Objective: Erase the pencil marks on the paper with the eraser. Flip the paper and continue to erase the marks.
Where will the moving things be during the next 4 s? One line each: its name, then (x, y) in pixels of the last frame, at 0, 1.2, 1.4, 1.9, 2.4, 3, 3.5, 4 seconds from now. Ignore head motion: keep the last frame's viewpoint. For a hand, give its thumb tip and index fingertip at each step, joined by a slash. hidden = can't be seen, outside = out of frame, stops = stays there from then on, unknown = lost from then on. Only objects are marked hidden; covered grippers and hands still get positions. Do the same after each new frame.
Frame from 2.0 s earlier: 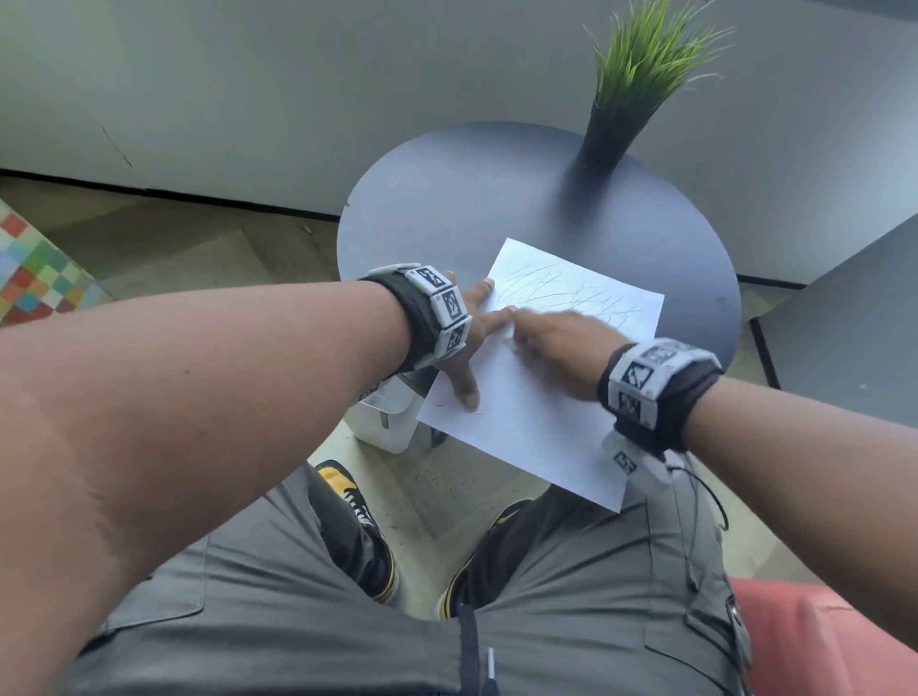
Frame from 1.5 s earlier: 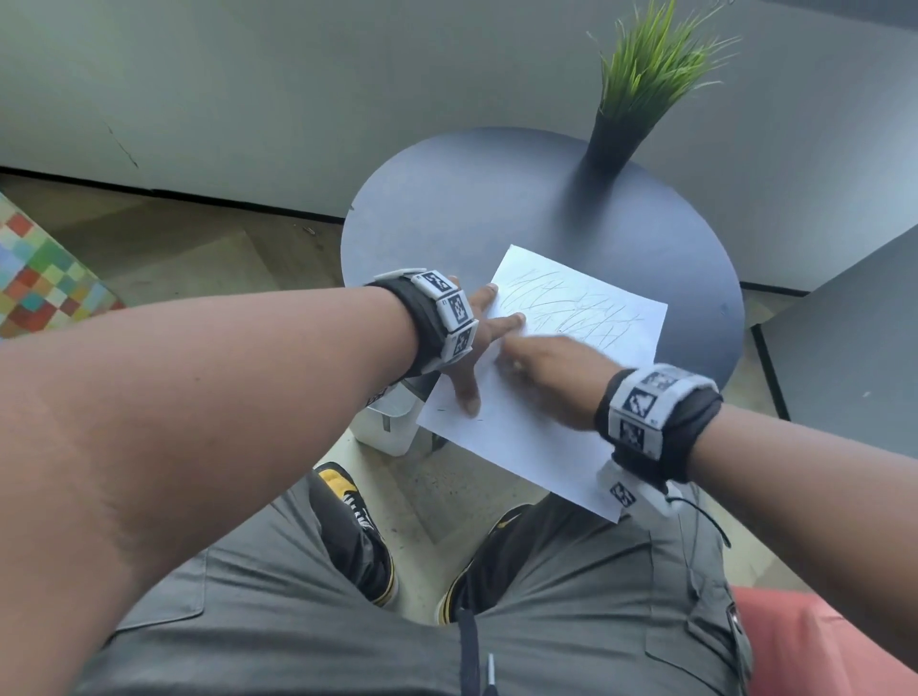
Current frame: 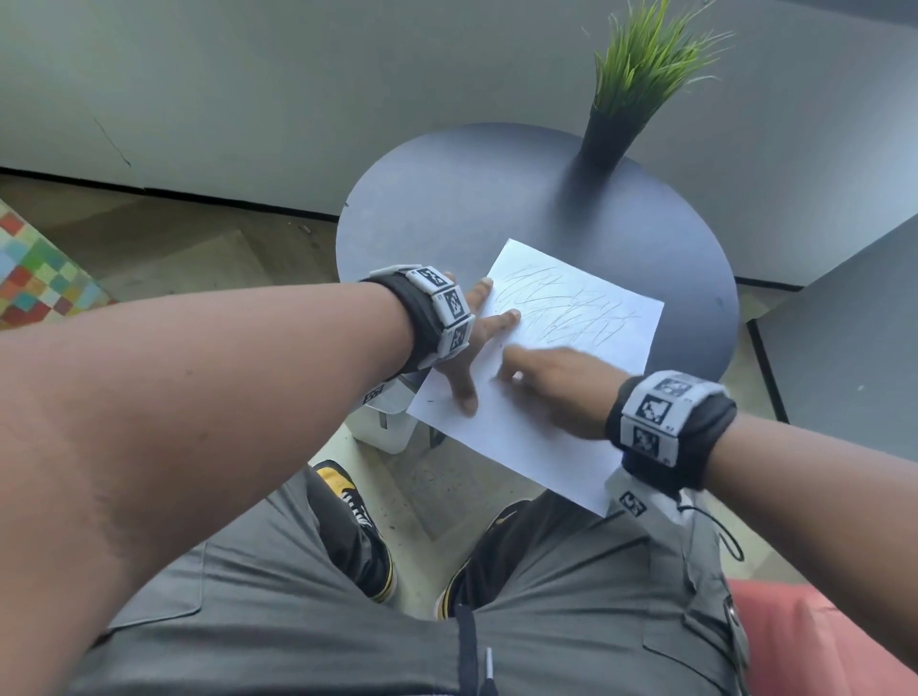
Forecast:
small white eraser: (505, 377) (514, 392) (525, 383) (551, 361) (610, 337) (603, 341) (588, 326) (524, 279)
left hand: (474, 414)/(515, 307) (469, 416)/(513, 306) (469, 415)/(513, 307) (469, 414)/(513, 306) (484, 400)/(508, 317) (488, 364)/(461, 301) (498, 388)/(505, 322) (500, 327)/(509, 254)
right hand: (518, 382)/(508, 374) (522, 391)/(533, 393) (520, 382)/(520, 380) (550, 359)/(558, 360) (603, 331)/(615, 338) (603, 339)/(612, 345) (587, 323)/(603, 331) (522, 274)/(521, 273)

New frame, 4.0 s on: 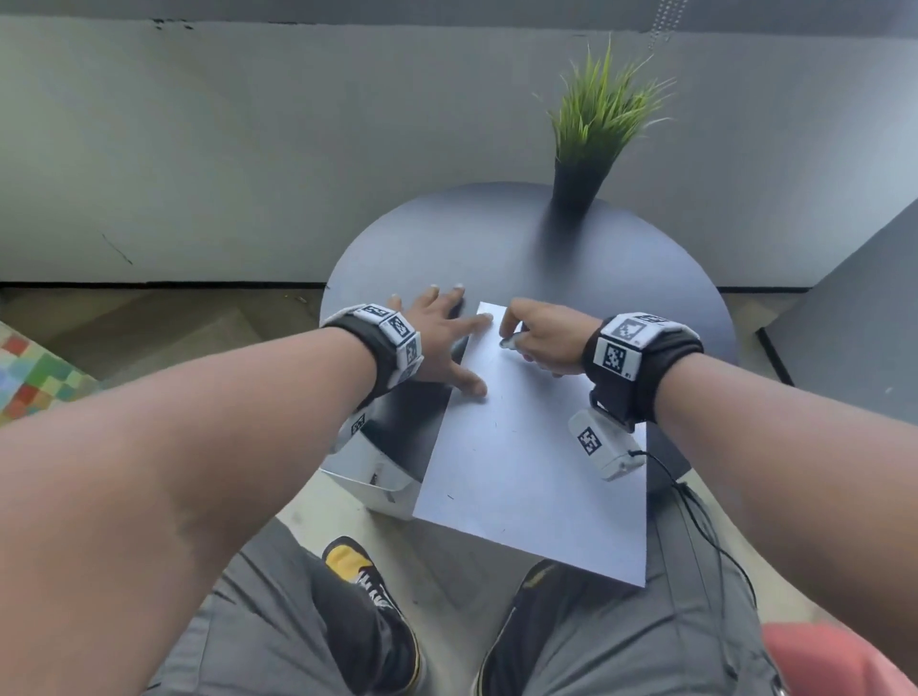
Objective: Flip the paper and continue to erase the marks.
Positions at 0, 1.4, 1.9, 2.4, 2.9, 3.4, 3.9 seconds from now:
white sheet of paper: (545, 438) (541, 432) (541, 432) (541, 432) (541, 432) (554, 407) (540, 417)
left hand: (490, 395)/(491, 317) (479, 404)/(488, 313) (480, 405)/(487, 312) (482, 412)/(489, 312) (478, 417)/(490, 313) (490, 414)/(502, 321) (489, 424)/(502, 320)
right hand: (504, 339)/(504, 337) (481, 382)/(477, 377) (488, 362)/(487, 359) (505, 346)/(501, 342) (490, 389)/(490, 387) (520, 354)/(523, 349) (499, 385)/(497, 384)

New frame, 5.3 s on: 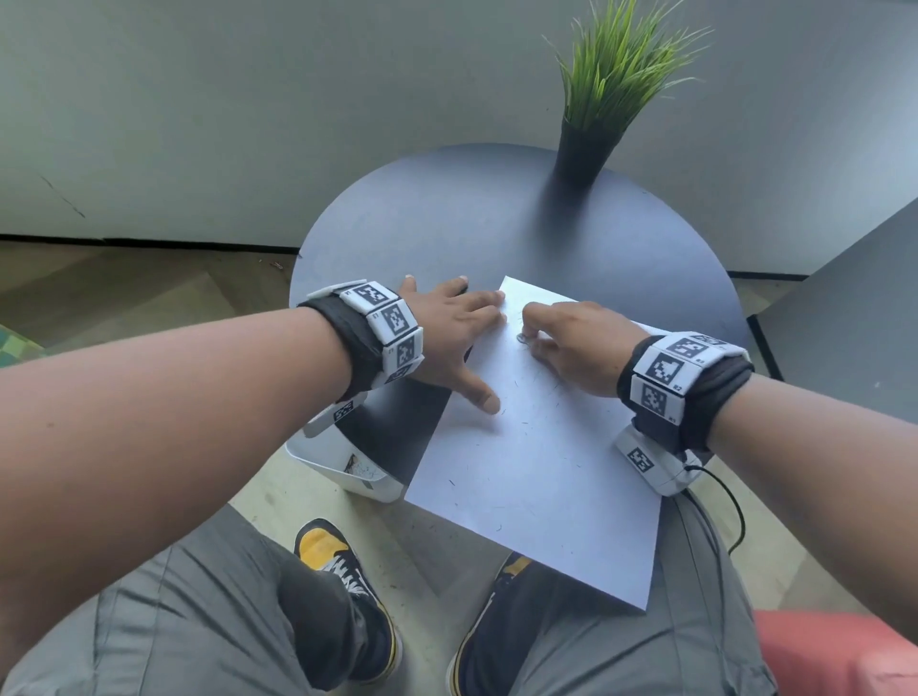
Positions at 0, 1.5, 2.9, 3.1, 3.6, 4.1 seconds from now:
small white eraser: (525, 339) hidden (542, 340) (543, 340) (545, 341) hidden
left hand: (498, 408)/(498, 317) (509, 426)/(517, 312) (509, 431)/(524, 314) (507, 431)/(523, 313) (503, 431)/(520, 312) (508, 433)/(528, 317)
right hand: (533, 340)/(533, 339) (511, 371)/(507, 364) (553, 342)/(552, 337) (520, 391)/(519, 391) (551, 343)/(554, 338) (521, 406)/(525, 406)

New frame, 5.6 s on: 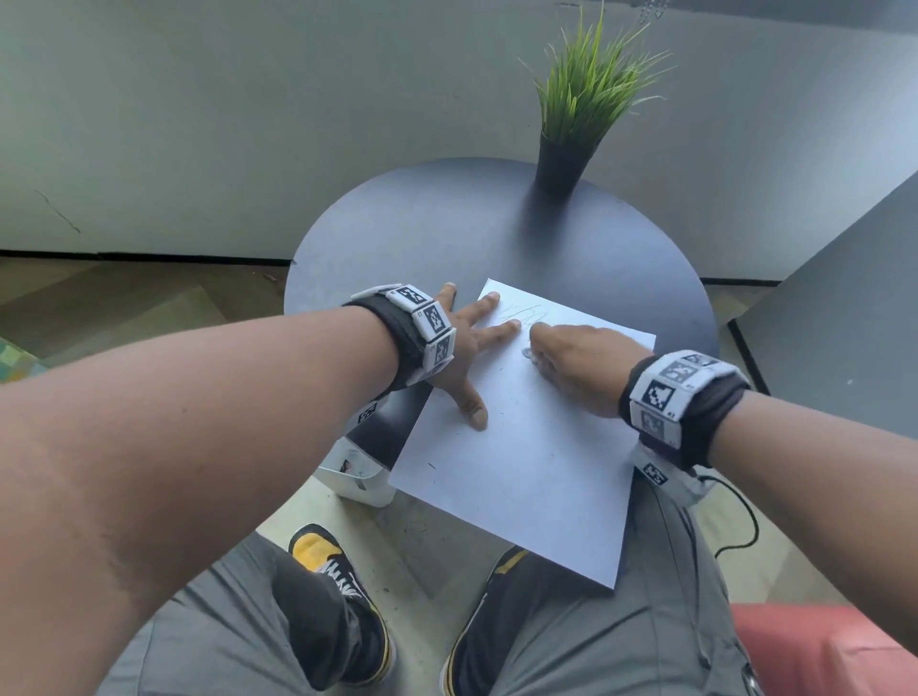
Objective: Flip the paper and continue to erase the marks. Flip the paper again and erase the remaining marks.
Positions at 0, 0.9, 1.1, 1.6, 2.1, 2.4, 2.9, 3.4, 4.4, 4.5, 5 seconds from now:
white sheet of paper: (528, 425) (528, 425) (528, 425) (528, 425) (528, 425) (528, 425) (528, 425) (522, 414) (567, 228) (590, 144) (535, 240)
small white eraser: (531, 354) (556, 352) (554, 351) (504, 414) (565, 386) (598, 370) (648, 347) (672, 361) stops
left hand: (487, 426)/(515, 319) (487, 427)/(524, 327) (507, 434)/(523, 322) (507, 441)/(521, 324) (509, 438)/(521, 322) (512, 439)/(521, 324) (505, 423)/(502, 325) (494, 353)/(461, 290) (460, 171)/(463, 154) (455, 112)/(453, 96) (436, 198)/(445, 189)
right hand: (538, 358)/(546, 357) (564, 353)/(568, 353) (563, 357)/(569, 354) (535, 425)/(527, 415) (549, 399)/(546, 394) (549, 402)/(551, 396) (649, 347)/(651, 345) (573, 402)/(582, 390) (655, 232)/(668, 214) (682, 178)/(711, 189) (650, 222)/(654, 235)

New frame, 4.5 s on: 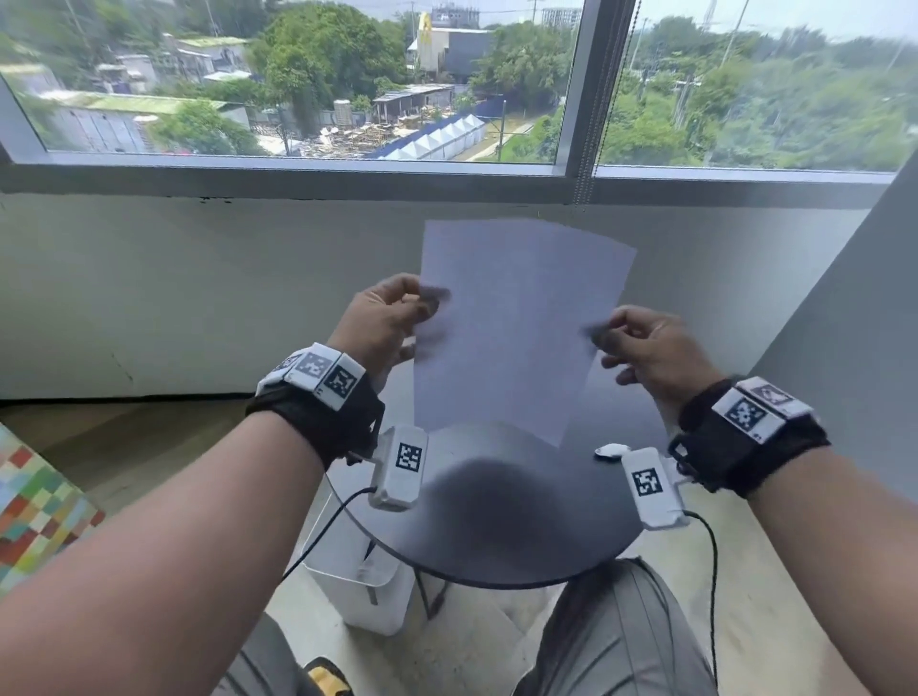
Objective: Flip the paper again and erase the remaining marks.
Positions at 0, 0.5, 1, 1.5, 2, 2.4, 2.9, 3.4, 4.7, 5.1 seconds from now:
white sheet of paper: (514, 327) (495, 376) (482, 494) (488, 498) (503, 538) stops
small white eraser: (612, 451) (612, 451) (592, 441) (575, 433) (486, 454) (472, 477) hidden hidden (493, 471) (493, 490)
left hand: (442, 306)/(440, 301) (433, 351)/(439, 345) (416, 467)/(403, 456) (469, 499)/(442, 425) (481, 532)/(470, 443) (481, 532)/(474, 432) (479, 533)/(470, 431) (478, 536)/(470, 430) (479, 540)/(482, 436) (479, 542)/(482, 436)
right hand: (582, 333)/(600, 339) (573, 358)/(576, 366) (586, 448)/(598, 447) (573, 437)/(576, 426) (484, 453)/(490, 447) (474, 469)/(480, 467) (469, 487)/(470, 483) (477, 491)/(472, 483) (493, 471)/(496, 461) (505, 522)/(495, 519)

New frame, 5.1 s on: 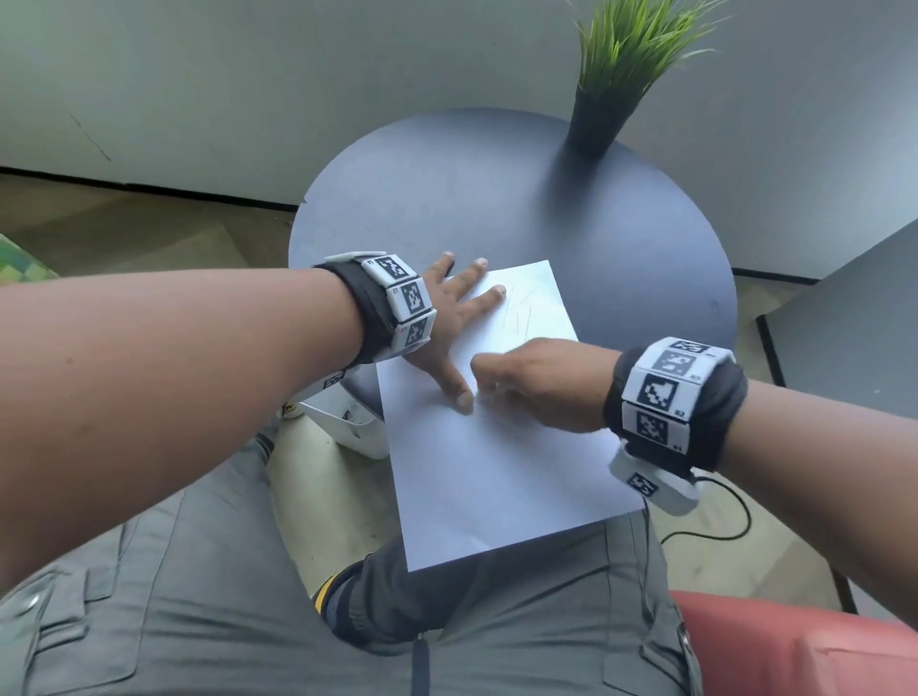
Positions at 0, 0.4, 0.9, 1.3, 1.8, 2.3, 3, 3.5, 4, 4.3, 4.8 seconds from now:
white sheet of paper: (496, 408) (496, 408) (496, 408) (496, 408) (497, 412) (483, 426) stops
small white eraser: (499, 351) (494, 374) (487, 404) (505, 383) (535, 312) (514, 309) hidden hidden (519, 315) (521, 319) (502, 375)
left hand: (471, 407)/(498, 284) (472, 408)/(500, 282) (469, 411)/(495, 288) (481, 423)/(494, 291) (488, 408)/(492, 294) (489, 390)/(508, 277) stops
right hand: (506, 392)/(495, 385) (511, 357)/(507, 350) (504, 404)/(502, 397) (515, 380)/(517, 373) (530, 305)/(540, 301) (517, 307)/(523, 307) (505, 343)/(496, 341) (504, 342)/(505, 339) (520, 310)/(525, 305) (523, 316)/(527, 312) (521, 367)/(508, 371)

